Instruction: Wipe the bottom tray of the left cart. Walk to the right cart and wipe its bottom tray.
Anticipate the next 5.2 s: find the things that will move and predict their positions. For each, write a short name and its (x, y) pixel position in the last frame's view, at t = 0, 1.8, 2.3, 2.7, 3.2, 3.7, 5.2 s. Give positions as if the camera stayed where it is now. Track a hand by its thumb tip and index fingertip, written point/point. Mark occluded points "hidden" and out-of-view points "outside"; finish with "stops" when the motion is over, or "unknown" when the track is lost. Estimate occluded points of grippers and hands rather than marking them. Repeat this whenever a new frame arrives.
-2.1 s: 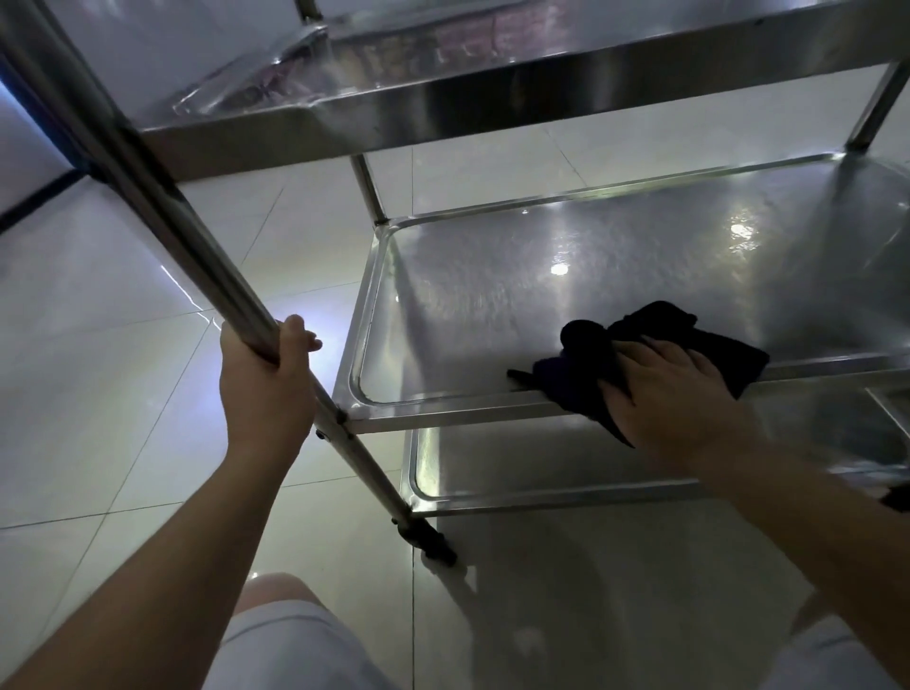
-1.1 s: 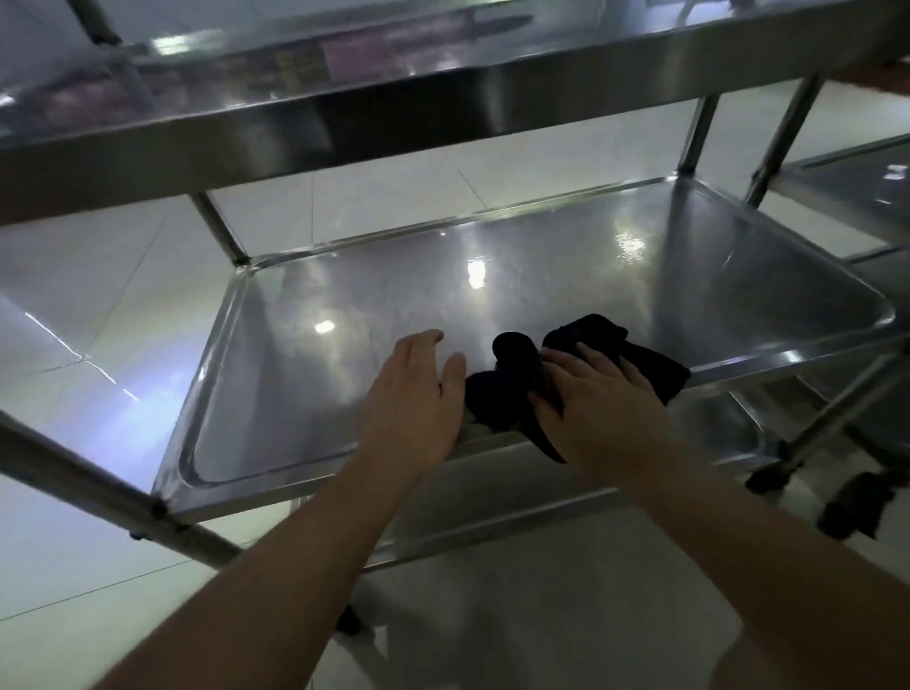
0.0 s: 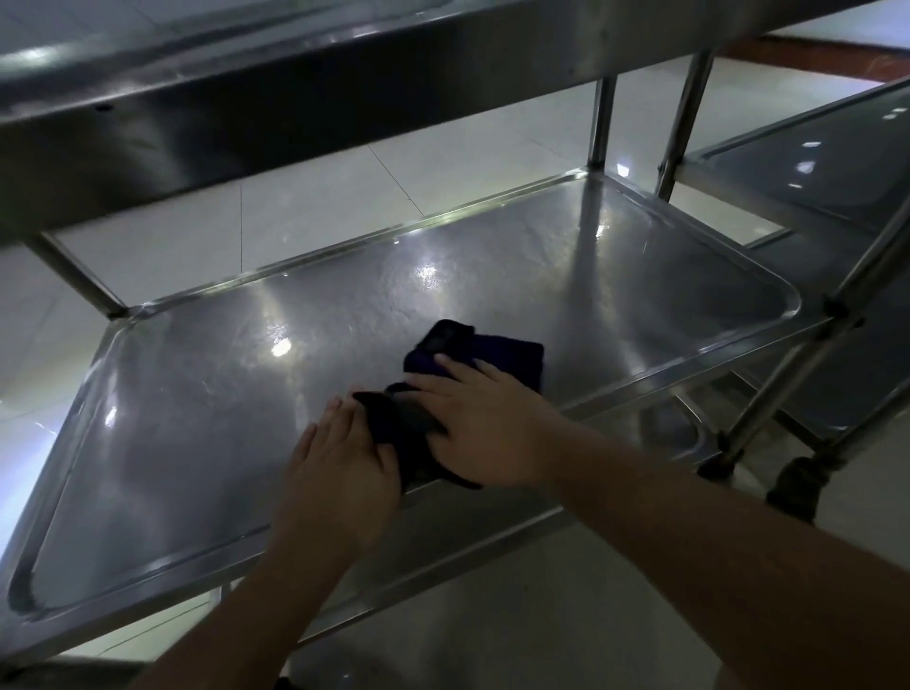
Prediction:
dark purple and gray cleaning cloth: (448, 387) (630, 303) (694, 253) (741, 310) (490, 418) (529, 417) hidden
right hand: (420, 433)/(397, 395) (610, 306)/(608, 284) (680, 258)/(683, 238) (733, 320)/(756, 349) (471, 453)/(476, 428) (499, 435)/(520, 438) unknown

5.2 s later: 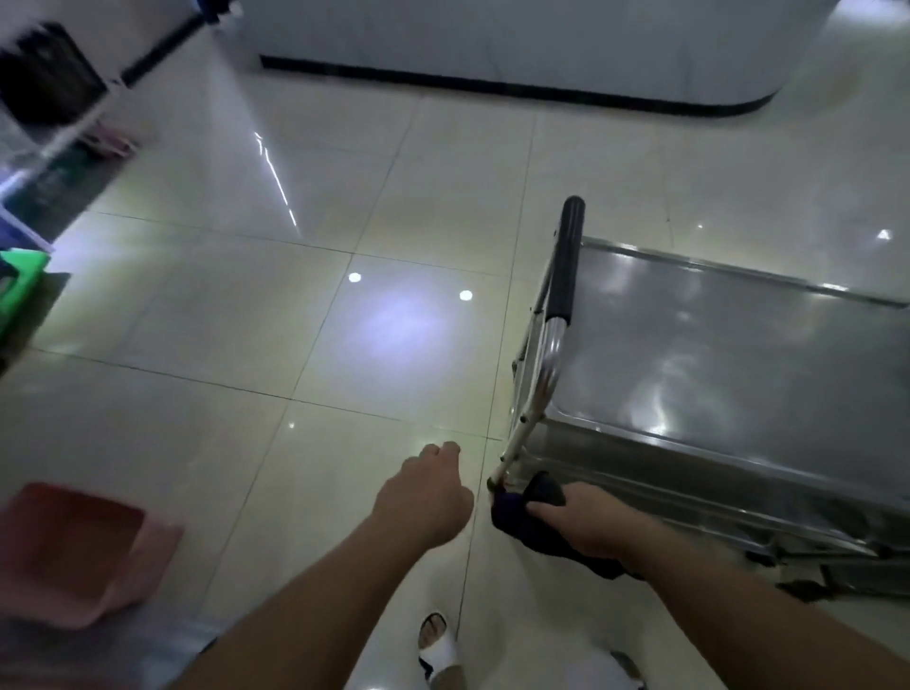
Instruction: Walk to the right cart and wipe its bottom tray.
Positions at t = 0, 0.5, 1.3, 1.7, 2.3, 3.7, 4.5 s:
dark purple and gray cleaning cloth: (547, 524) (409, 387) (360, 150) (394, 115) (533, 69) (811, 129) (872, 185)
left hand: (461, 481)/(456, 445) (294, 386)/(292, 364) (287, 138)/(293, 130) (342, 97)/(354, 100) (492, 41)/(497, 48) (837, 79)/(846, 96) outside
right hand: (526, 503)/(545, 523) (387, 365)/(407, 388) (354, 136)/(361, 156) (396, 108)/(400, 120) (536, 64)/(535, 74) (825, 130)/(808, 129) (890, 183)/(862, 192)

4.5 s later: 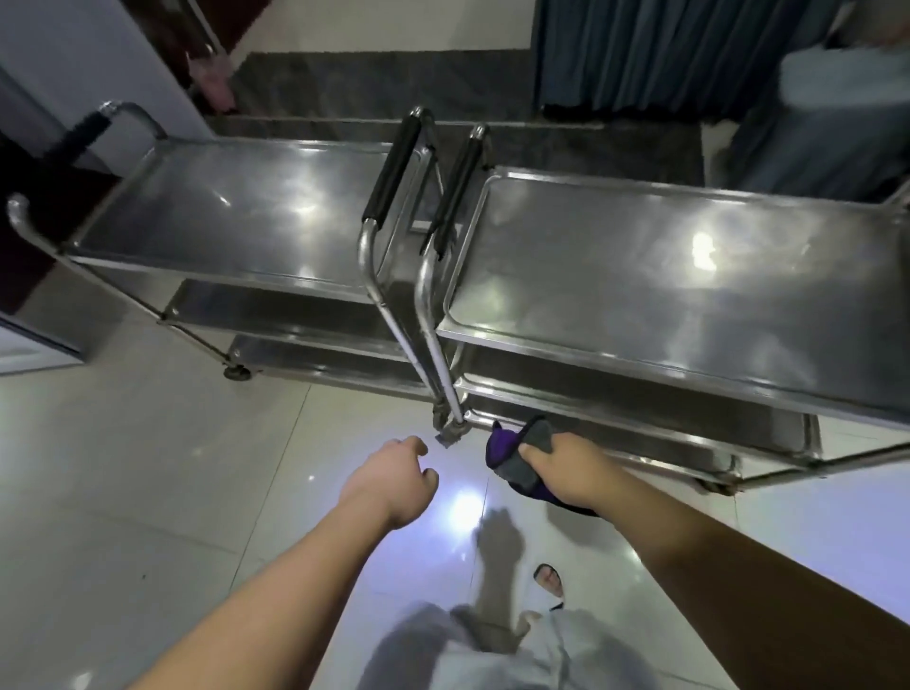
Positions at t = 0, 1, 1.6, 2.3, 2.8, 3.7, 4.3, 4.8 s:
dark purple and gray cleaning cloth: (530, 461) (494, 395) (480, 375) (485, 349) (562, 388) (584, 382) (616, 362) (496, 336)
left hand: (425, 465)/(421, 444) (446, 375)/(436, 363) (451, 361)/(450, 361) stops
right hand: (523, 444)/(534, 461) (495, 393)/(505, 409) (461, 384)/(467, 381) (465, 358)/(463, 340) (542, 389)/(556, 378) (564, 379)/(579, 368) (599, 356)/(614, 352) (484, 344)/(483, 326)

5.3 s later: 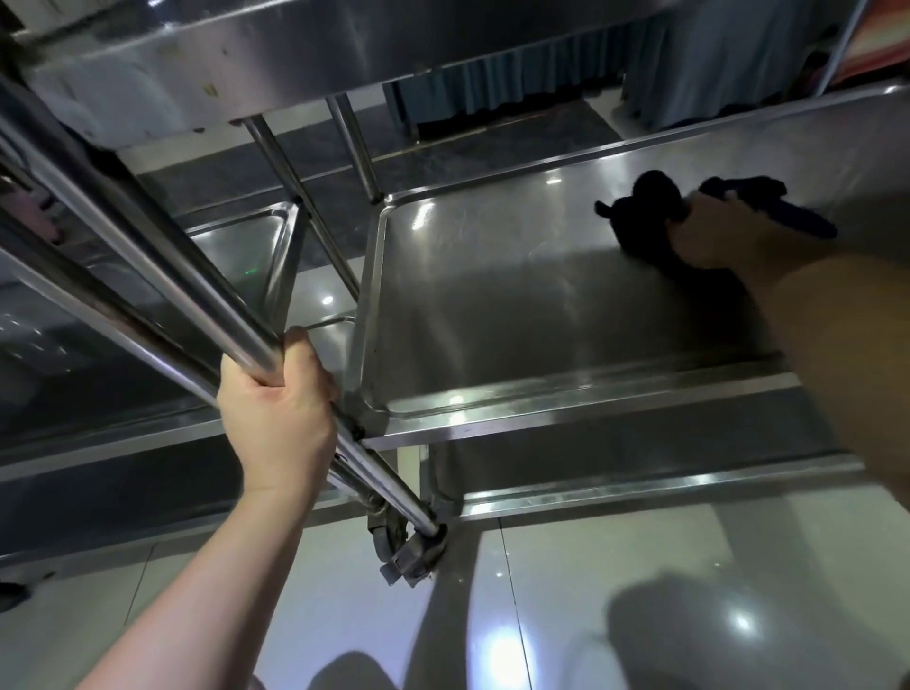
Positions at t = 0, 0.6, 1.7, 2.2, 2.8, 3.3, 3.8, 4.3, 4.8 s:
dark purple and gray cleaning cloth: (697, 221) (423, 391) (591, 379) (802, 332) (871, 315) (827, 302) outside (876, 293) outside
left hand: (292, 338)/(292, 352) (294, 339)/(287, 358) (310, 353)/(310, 355) (473, 451)/(442, 418) (697, 306)/(669, 304) (693, 302)/(662, 299) (706, 307)/(661, 297) (702, 310)/(655, 303) (703, 308)/(660, 287)
right hand: (668, 222)/(681, 224) (389, 439)/(380, 401) (565, 396)/(544, 357) (773, 338)/(743, 306) (836, 325)/(806, 289) (791, 330)/(750, 289) outside (842, 321)/(791, 289) outside

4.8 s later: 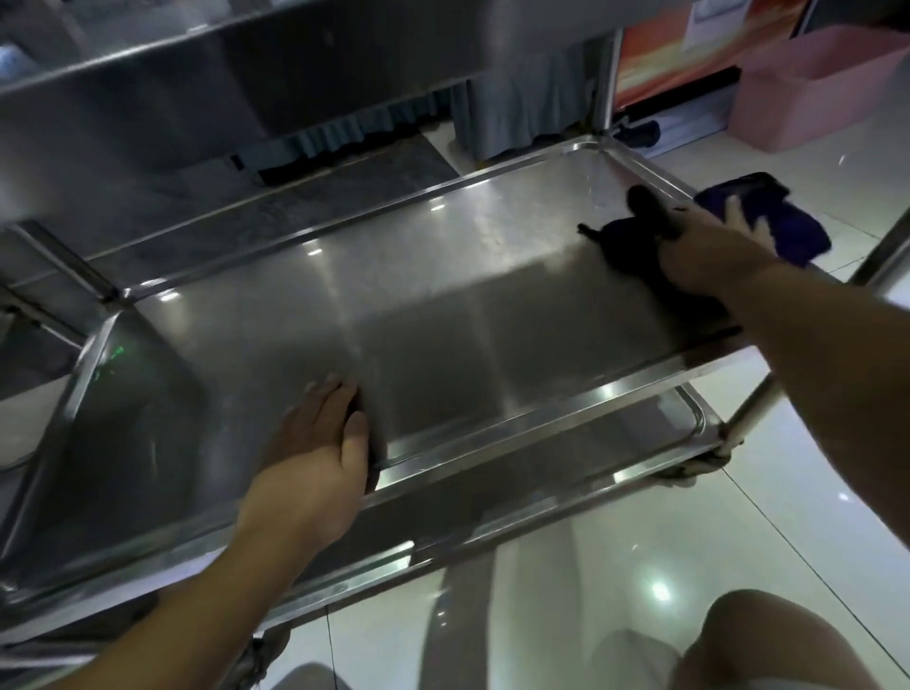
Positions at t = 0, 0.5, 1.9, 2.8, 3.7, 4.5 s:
dark purple and gray cleaning cloth: (704, 235) (353, 326) (750, 296) (668, 281) (508, 521) (418, 544)
left hand: (352, 414)/(347, 382) (357, 422)/(357, 403) (362, 417)/(358, 381) (367, 416)/(359, 378) (363, 404)/(356, 365) (315, 531)/(323, 478)
right hand: (657, 245)/(656, 219) (338, 354)/(315, 333) (730, 304)/(738, 326) (643, 296)/(625, 268) (501, 580)/(529, 556) (387, 528)/(420, 541)

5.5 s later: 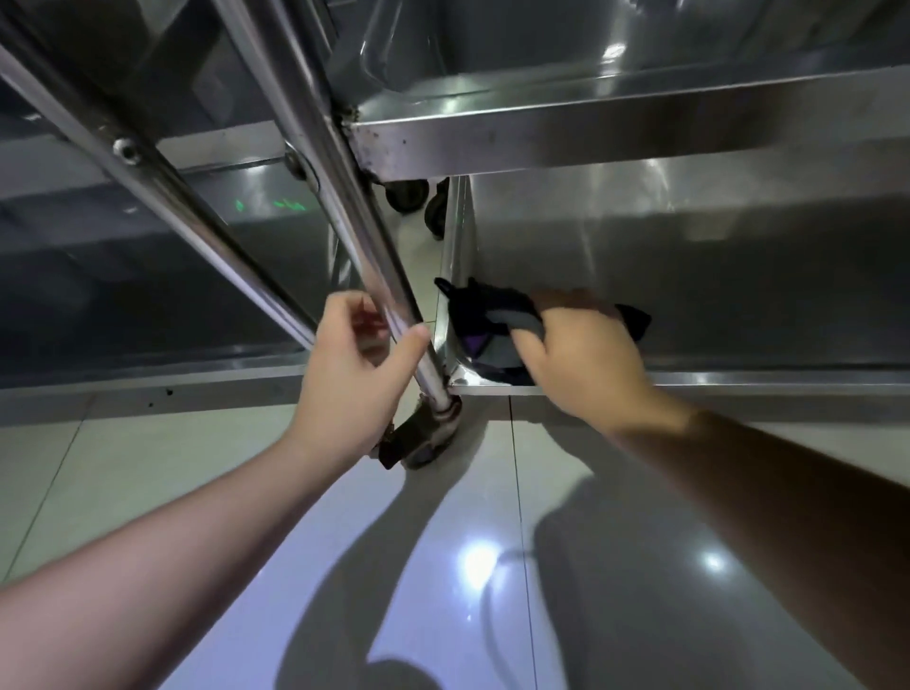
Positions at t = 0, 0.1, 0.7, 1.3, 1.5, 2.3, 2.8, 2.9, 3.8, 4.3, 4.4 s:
dark purple and gray cleaning cloth: (523, 327) (504, 359) (484, 267) (468, 305) (496, 266) (514, 315) (764, 312) (657, 319) (909, 323) (485, 309) (527, 279)
left hand: (426, 330)/(392, 325) (434, 293)/(413, 296) (415, 287)/(403, 314) (414, 289)/(406, 313) (415, 287)/(405, 309) (413, 287)/(427, 308) (409, 283)/(415, 302) (408, 283)/(423, 301) (408, 284)/(426, 299) (406, 287)/(419, 304) (410, 287)/(413, 308)
right hand: (519, 325)/(531, 321) (482, 355)/(495, 343) (459, 274)/(450, 248) (413, 344)/(407, 306) (488, 265)/(489, 230) (517, 331)/(505, 279) (755, 324)/(776, 277) (654, 333)/(665, 284) (875, 322)/outside (469, 325)/(453, 295) (519, 282)/(506, 253)

